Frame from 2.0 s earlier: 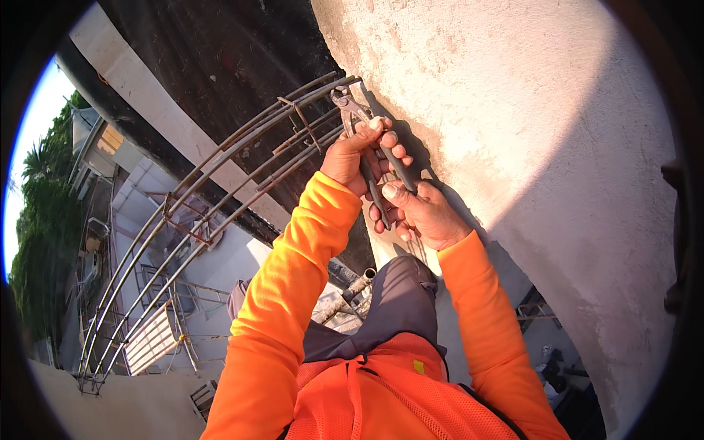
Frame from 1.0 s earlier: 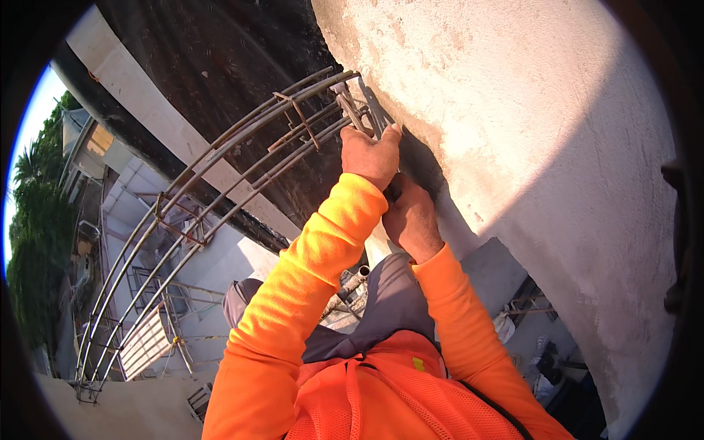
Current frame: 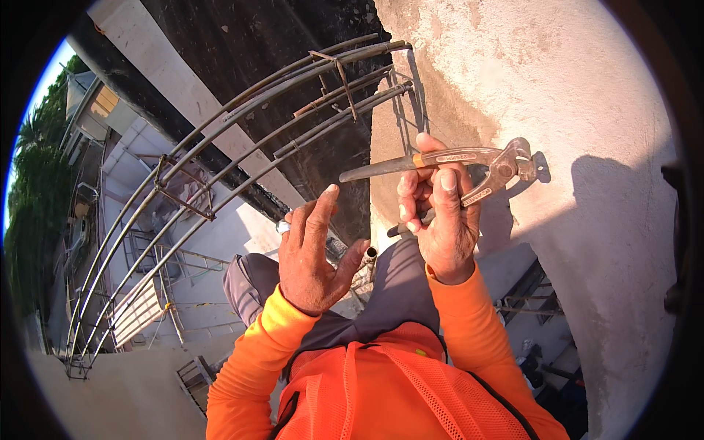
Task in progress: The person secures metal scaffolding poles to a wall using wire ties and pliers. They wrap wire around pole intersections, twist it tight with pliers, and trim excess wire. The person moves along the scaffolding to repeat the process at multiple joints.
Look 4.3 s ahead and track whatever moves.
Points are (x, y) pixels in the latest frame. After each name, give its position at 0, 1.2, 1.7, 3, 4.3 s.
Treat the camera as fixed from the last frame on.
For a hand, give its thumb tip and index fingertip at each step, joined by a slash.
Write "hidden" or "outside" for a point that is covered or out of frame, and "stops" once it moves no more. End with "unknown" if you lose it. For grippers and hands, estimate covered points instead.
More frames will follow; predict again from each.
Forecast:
metal end-cutting pliers: (454, 176) (359, 148) stops
left hand: (372, 250)/(338, 192) (163, 321)/(170, 281) (123, 283)/(126, 261) (146, 292)/(154, 254) (220, 377)/(220, 337)
right hand: (445, 170)/(409, 146) (307, 133)/(306, 70) (252, 186)/(208, 120) (255, 184)/(218, 95) (522, 429)/(534, 392)

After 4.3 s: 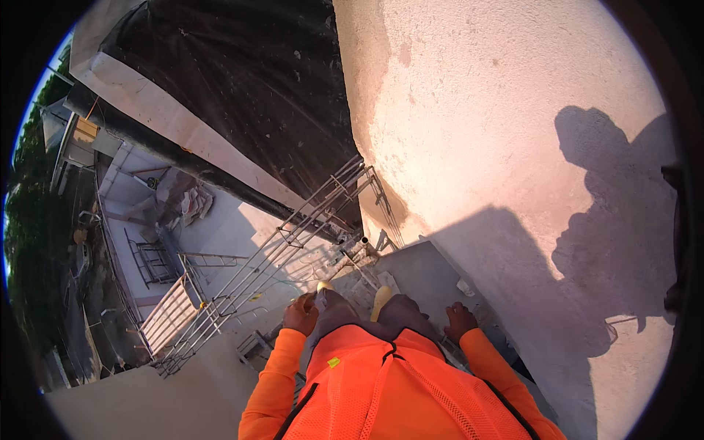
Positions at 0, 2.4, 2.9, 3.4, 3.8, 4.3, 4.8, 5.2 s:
folded bundle of tie wire: hidden (428, 401) (452, 424) (490, 436) (502, 425) (488, 429) (468, 418) (467, 385)
right hand: (443, 328)/(448, 311) (434, 370)/(434, 371) (466, 427)/(468, 428) outside outside outside outside outside

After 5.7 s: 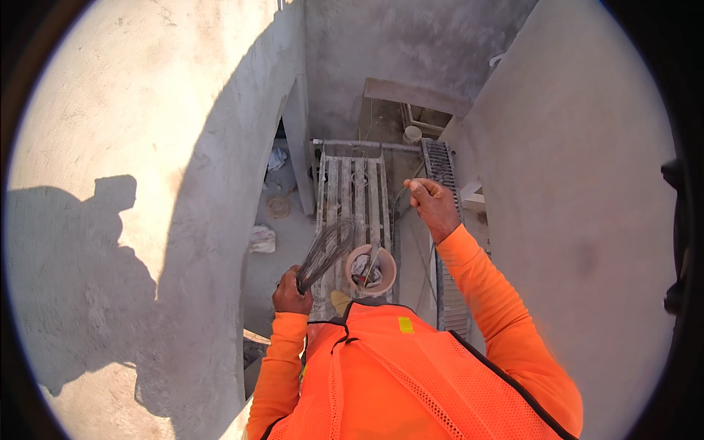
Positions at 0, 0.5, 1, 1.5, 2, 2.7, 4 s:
folded bundle of tie wire: (324, 252) (326, 263) (311, 267) (343, 222) stops
thin length of tie wire: (405, 192) (378, 221) (488, 184) (404, 263) (349, 260) (333, 316) (292, 358)
left hand: (305, 278)/(297, 268) (305, 283)/(300, 273) (304, 285)/(296, 274) (381, 261)/(379, 229) (341, 272)/(343, 267) (325, 318)/(319, 320) (271, 348)/(260, 341)
right hand: (412, 182)/(405, 187) (385, 204)/(386, 213) (507, 178)/(502, 184) (411, 260)/(414, 261) (367, 255)/(363, 258) (352, 316)/(344, 314) (309, 358)/(299, 356)

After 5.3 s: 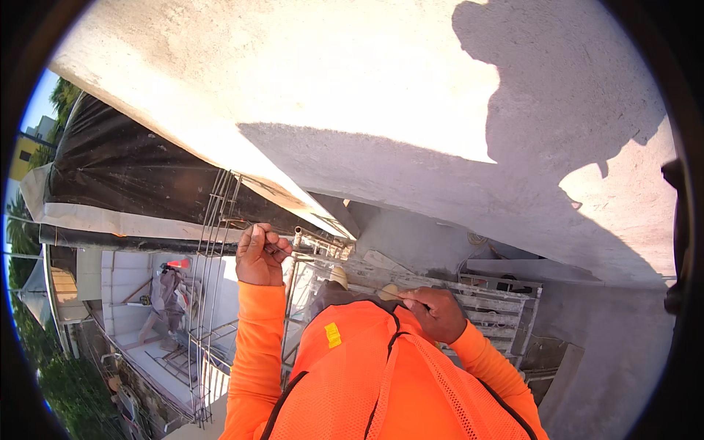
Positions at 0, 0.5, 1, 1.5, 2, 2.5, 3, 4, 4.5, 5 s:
thin length of tie wire: (343, 277) (264, 282) (240, 280) (231, 281) (190, 327) (191, 301) (203, 286) (167, 283) (107, 294) (193, 335)
left hand: (256, 228)/(267, 227) (144, 248)/(149, 247) (159, 273)/(160, 267) (191, 278)/(192, 274) (136, 343)/(132, 337) (134, 334)/(129, 332) (139, 328)/(134, 333) (126, 346)/(126, 336) (96, 370)/(96, 362) (136, 383)/(138, 377)
right hand: (408, 301)/(399, 293) (412, 297)/(406, 294) (322, 281)/(322, 278) (275, 284)/(277, 292) (244, 301)/(249, 304) (280, 242)/(281, 242) (298, 240)/(296, 246) (249, 243)/(250, 243) (144, 228)/(152, 226) (208, 265)/(210, 269)

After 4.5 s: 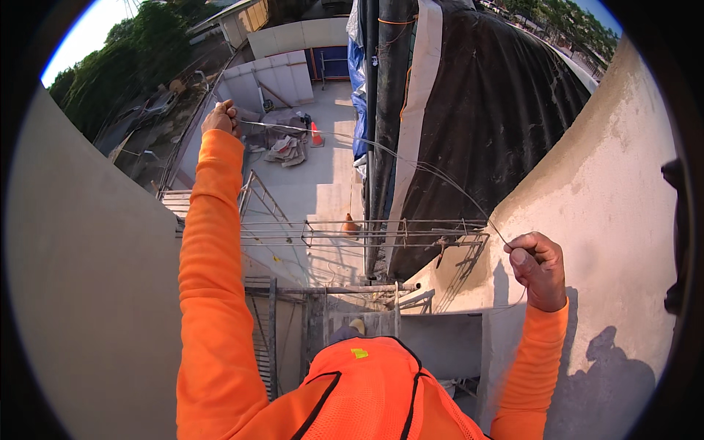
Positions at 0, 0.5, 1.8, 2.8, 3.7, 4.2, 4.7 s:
thin length of tie wire: (391, 153) (361, 287) (365, 292) (551, 227) (372, 255) (345, 280) (340, 288)
left hand: (220, 102)/(233, 101) (219, 163)/(229, 165) (267, 160)/(276, 162) (297, 299)/(295, 305) (271, 167)/(269, 156) (259, 214)/(265, 214) (263, 227)/(267, 228)
right hand: (516, 255)/(510, 254) (474, 320)/(466, 319) (452, 373)/(455, 373) (533, 232)/(555, 227) (448, 344)/(445, 342) (432, 353)/(432, 352) (426, 349)/(426, 350)

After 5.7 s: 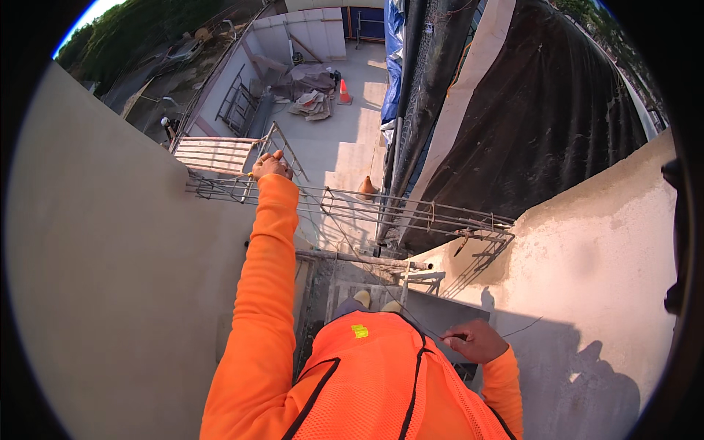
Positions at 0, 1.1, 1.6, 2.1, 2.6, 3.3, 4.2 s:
thin length of tie wire: (361, 258) (362, 294) (441, 281) (445, 274) (379, 274) (383, 264) (428, 264)
left hand: (274, 158)/(266, 152) (323, 135)/(334, 140) (293, 127)/(303, 131) (259, 194)/(265, 195) (242, 156)/(248, 155) (327, 154)/(329, 158) (416, 216)/(413, 219)
right hand: (447, 342)/(446, 339) (470, 377)/(474, 378) (508, 338)/(512, 323) (555, 316)/(549, 311) (472, 339)/(478, 337) (444, 328)/(450, 326) (445, 305)/(449, 307)

